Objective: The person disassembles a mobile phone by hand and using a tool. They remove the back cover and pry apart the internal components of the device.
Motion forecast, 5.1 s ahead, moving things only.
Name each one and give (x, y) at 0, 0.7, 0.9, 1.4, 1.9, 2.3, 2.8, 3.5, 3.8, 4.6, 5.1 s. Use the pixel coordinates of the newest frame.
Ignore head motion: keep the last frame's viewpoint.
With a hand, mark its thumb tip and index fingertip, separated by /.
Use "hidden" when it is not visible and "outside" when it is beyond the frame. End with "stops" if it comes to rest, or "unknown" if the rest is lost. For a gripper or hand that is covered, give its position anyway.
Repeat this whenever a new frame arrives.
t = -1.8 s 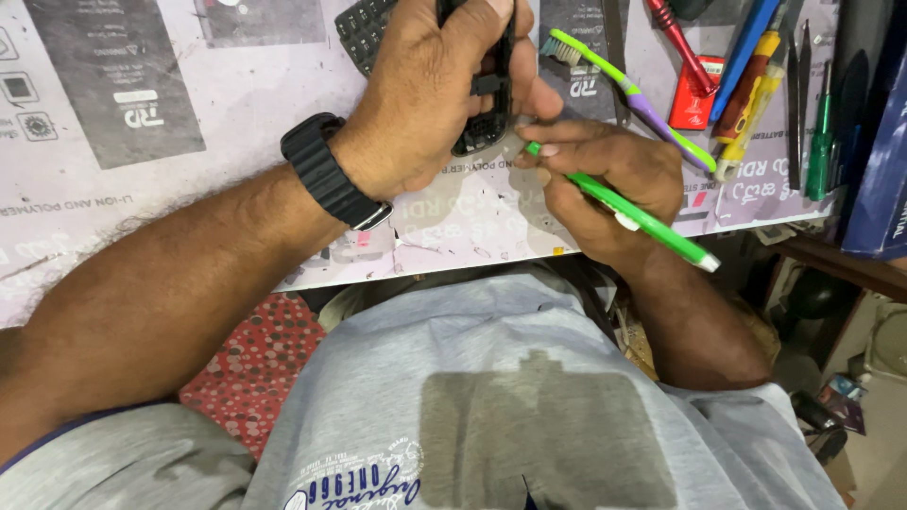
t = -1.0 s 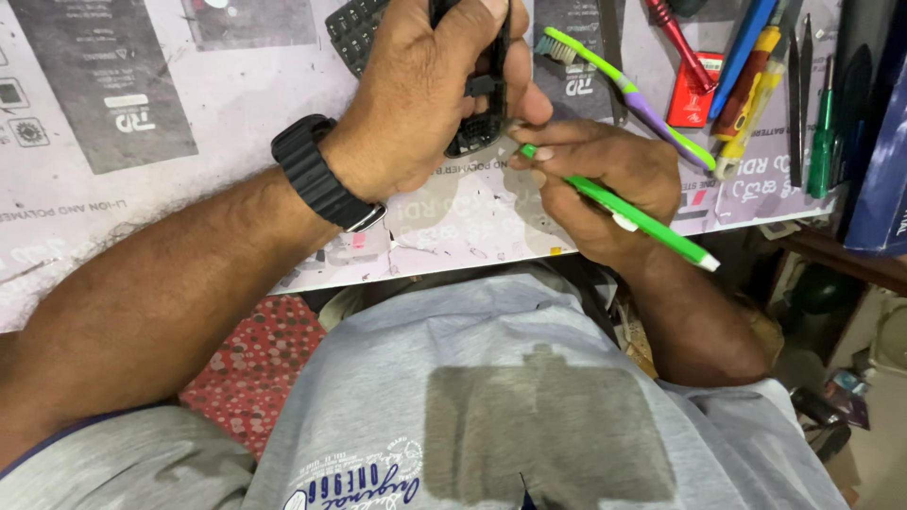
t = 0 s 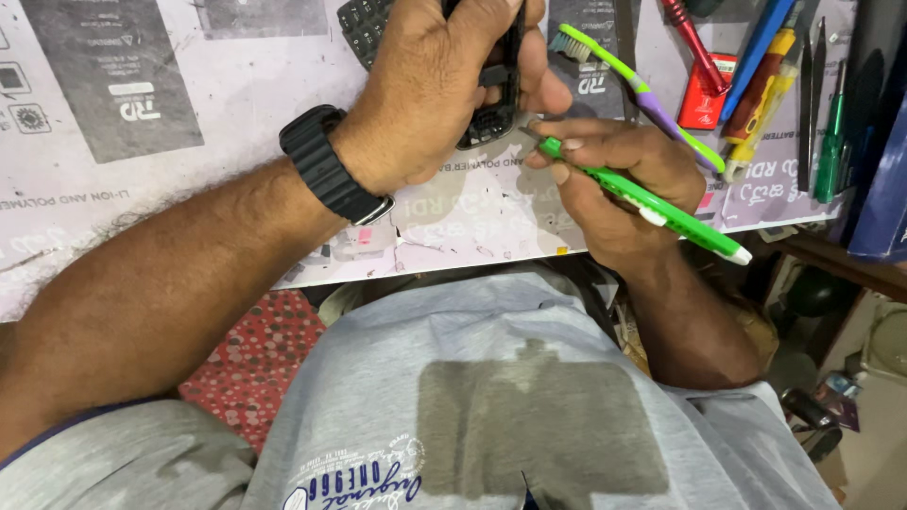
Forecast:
black phone housing: (493, 62) (494, 63) (493, 61) (484, 46) (478, 44) (475, 39) (504, 31) (477, 191) (446, 190) (440, 173) (447, 174)
green utility knife: (639, 198) (625, 200) (627, 198) (604, 210) (605, 206) (617, 207) (647, 170) (617, 201) (652, 224) (655, 199) (661, 169)
left hand: outside/(532, 29) outside/(527, 32) outside/(527, 31) (510, 12)/(530, 39) (507, 30)/(528, 37) (503, 23)/(527, 40) (532, 22)/(546, 26) (520, 186)/(520, 190) (489, 193)/(468, 184) (466, 218)/(471, 134) (453, 215)/(474, 150)
right hand: (557, 167)/(573, 151) (546, 161)/(567, 148) (547, 159)/(569, 145) (543, 154)/(566, 131) (548, 145)/(567, 129) (558, 143)/(583, 127) (573, 119)/(611, 93) (561, 158)/(585, 137) (600, 181)/(611, 156) (585, 177)/(597, 153) (570, 160)/(579, 138)

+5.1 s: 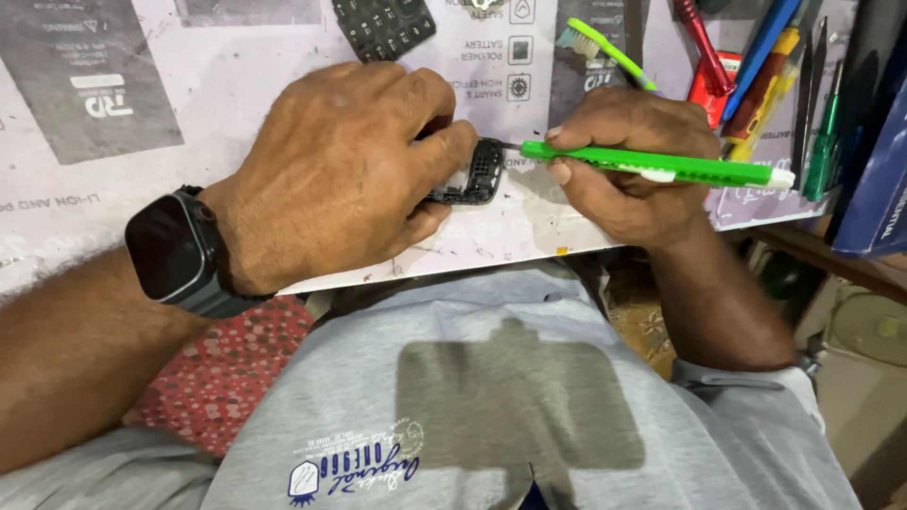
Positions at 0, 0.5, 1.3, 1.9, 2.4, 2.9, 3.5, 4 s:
green utility knife: (652, 164) (659, 169) (632, 182) (629, 174) (625, 177) (625, 180) (631, 180) (634, 178)
left hand: (436, 212)/(458, 143) (442, 211)/(476, 119) (418, 214)/(456, 131) (423, 222)/(452, 140) (423, 221)/(451, 143) (421, 217)/(452, 142) (417, 218)/(449, 144) (423, 214)/(453, 137)
right hand: (557, 154)/(568, 131) (560, 161)/(571, 132) (538, 164)/(553, 140) (532, 164)/(546, 140) (533, 166)/(544, 142) (531, 163)/(542, 143) (536, 165)/(548, 146) (540, 160)/(556, 142)

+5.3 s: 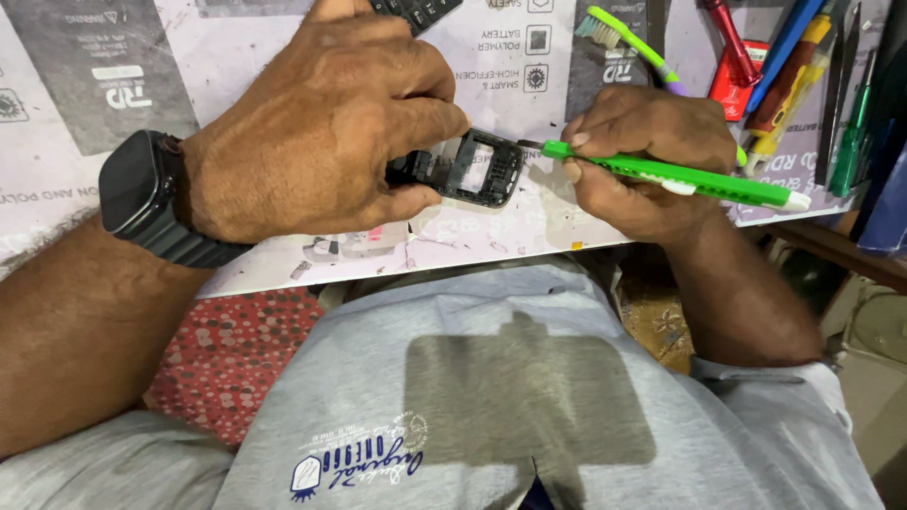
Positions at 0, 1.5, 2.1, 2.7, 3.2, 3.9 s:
green utility knife: (670, 174) (657, 201) (647, 208) stops
left hand: (427, 205)/(458, 133) (442, 196)/(452, 140) (446, 202)/(451, 136) stops

